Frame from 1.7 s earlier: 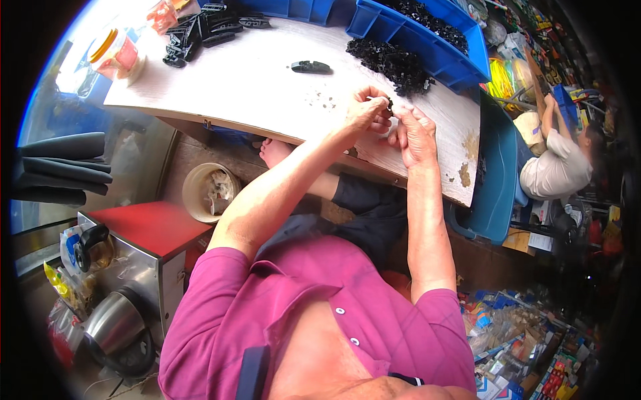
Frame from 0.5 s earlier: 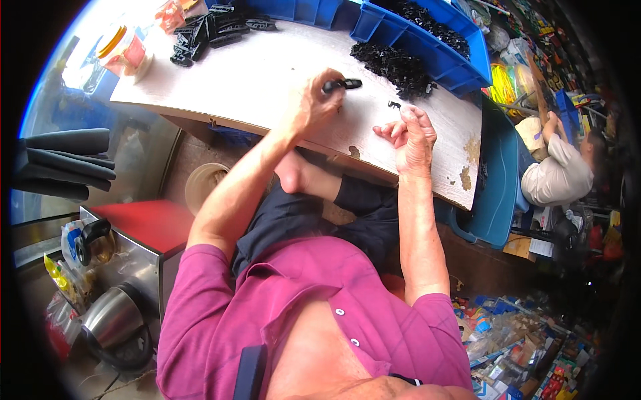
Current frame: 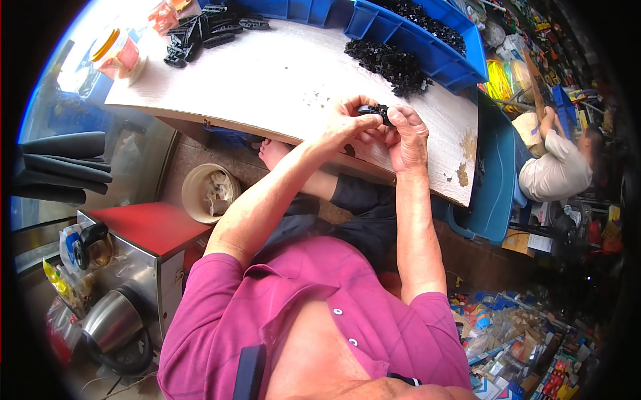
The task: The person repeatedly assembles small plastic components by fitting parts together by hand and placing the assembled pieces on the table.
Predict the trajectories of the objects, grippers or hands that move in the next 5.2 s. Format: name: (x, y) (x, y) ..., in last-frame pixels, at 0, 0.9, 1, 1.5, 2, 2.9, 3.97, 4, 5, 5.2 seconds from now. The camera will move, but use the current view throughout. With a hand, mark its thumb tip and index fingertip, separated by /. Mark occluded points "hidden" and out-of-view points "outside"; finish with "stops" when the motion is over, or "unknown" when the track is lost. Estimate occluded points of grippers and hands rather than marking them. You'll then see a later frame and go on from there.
black oblong plastic housing: (373, 110) (376, 118) (377, 118) (375, 116) (422, 115) (472, 110) stops
black oblong plastic housing: hidden hidden hidden hidden hidden (303, 64) (298, 59) (298, 59) (319, 78) (332, 85)
left hand: (380, 120)/(382, 109) (378, 103)/(377, 109) (378, 103)/(377, 108) (370, 103)/(373, 105) (243, 44)/(235, 27) (298, 80)/(309, 69) (388, 104)/(390, 106) (387, 103)/(389, 106) (318, 88)/(312, 76) (327, 92)/(324, 83)
right hand: (393, 111)/(393, 110) (389, 112)/(390, 110) (389, 113)/(391, 110) (385, 106)/(378, 117) (435, 118)/(428, 133) (418, 88)/(419, 97) (409, 110)/(400, 116) (409, 110)/(401, 114) (402, 114)/(401, 117) (405, 114)/(402, 115)

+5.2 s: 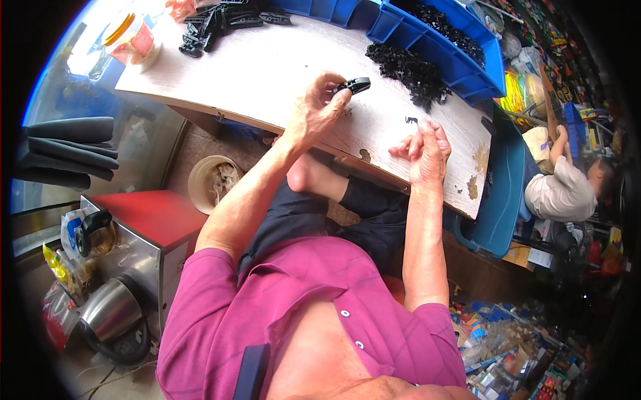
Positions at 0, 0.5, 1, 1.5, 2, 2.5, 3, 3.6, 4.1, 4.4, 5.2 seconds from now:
black oblong plastic housing: (352, 87) (389, 121) (395, 125) (393, 128) (397, 123) (422, 121) hidden hidden hidden hidden hidden
black oblong plastic housing: hidden hidden hidden hidden hidden (264, 49) (319, 73) (336, 74) (336, 74) (336, 74) (375, 102)
left hand: (347, 95)/(344, 85) (398, 130)/(396, 117) (395, 117)/(393, 120) (389, 117)/(390, 118) (218, 49)/(205, 38) (272, 80)/(280, 59) (307, 78)/(322, 65) (362, 135)/(369, 122) (414, 108)/(413, 106) (403, 105)/(402, 109) (375, 107)/(375, 95)
right hand: (423, 123)/(419, 123) (411, 119)/(411, 119) (405, 120)/(407, 120) (405, 118)/(400, 128) (415, 119)/(406, 137) (439, 123)/(431, 142) (465, 128)/(462, 133) (444, 94)/(446, 96) (420, 112)/(419, 113) (411, 111)/(410, 109) (421, 112)/(419, 108)

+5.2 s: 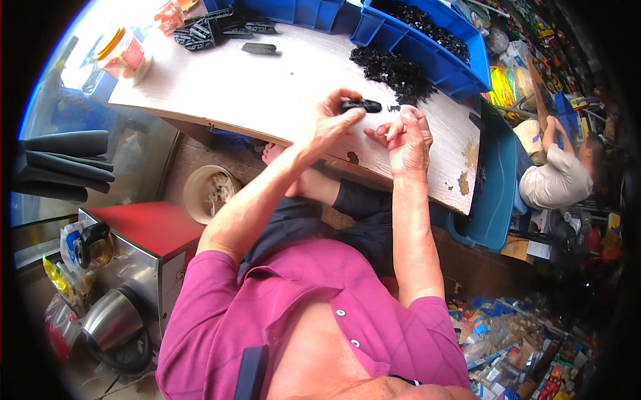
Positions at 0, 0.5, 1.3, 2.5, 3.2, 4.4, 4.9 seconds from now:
black oblong plastic housing: (361, 105) (376, 117) (385, 123) hidden hidden hidden hidden
black oblong plastic housing: (259, 48) (259, 48) (259, 48) (259, 48) (259, 48) (346, 100) (345, 99)
left hand: (361, 110)/(360, 99) (387, 123)/(387, 115) (382, 113)/(383, 113) (400, 127)/(401, 126) (286, 55)/(281, 39) (341, 104)/(341, 88) (333, 95)/(341, 85)
right hand: (406, 112)/(404, 109) (395, 117)/(397, 114) (401, 119)/(393, 132) (412, 123)/(407, 124) (409, 127)/(408, 128) (416, 122)/(416, 126) (417, 123)/(415, 126)

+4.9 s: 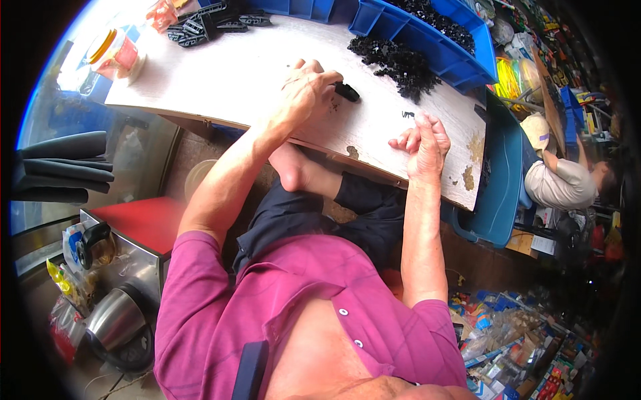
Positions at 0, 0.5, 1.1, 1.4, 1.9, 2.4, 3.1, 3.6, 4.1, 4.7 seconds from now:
black oblong plastic housing: (345, 91) (361, 94) (351, 101) (380, 120) (384, 126) (382, 126) hidden hidden hidden hidden
small black plastic clip: (408, 114) (406, 115) (401, 113) (393, 119) hidden hidden hidden hidden hidden hidden
small black plastic clip: hidden hidden hidden hidden hidden hidden (383, 75) (406, 116) (402, 115) (400, 119)
left hand: (332, 86)/(340, 76) (368, 117)/(368, 103) (343, 109)/(346, 95) (387, 128)/(388, 115) (385, 117)/(385, 116) (382, 116)/(382, 117) (377, 77)/(377, 71) (402, 111)/(402, 115) (400, 109)/(398, 115) (266, 27)/(272, 17)
right hand: (420, 116)/(418, 118) (419, 116)/(418, 119) (413, 117)/(411, 117) (402, 118)/(402, 116) (395, 115)/(394, 116) (391, 118)/(386, 128) (473, 137)/(464, 141) (416, 115)/(410, 112) (408, 114)/(407, 114) (411, 117)/(411, 119)

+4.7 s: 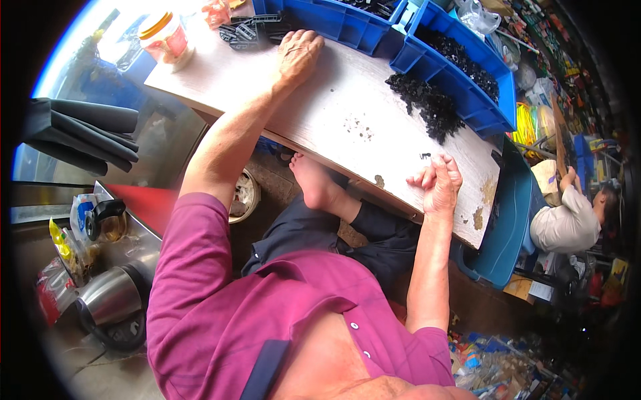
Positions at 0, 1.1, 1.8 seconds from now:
black oblong plastic housing: hidden (400, 139) (386, 109)
left hand: (315, 48)/(322, 40) (396, 143)/(398, 132) (381, 114)/(379, 109)

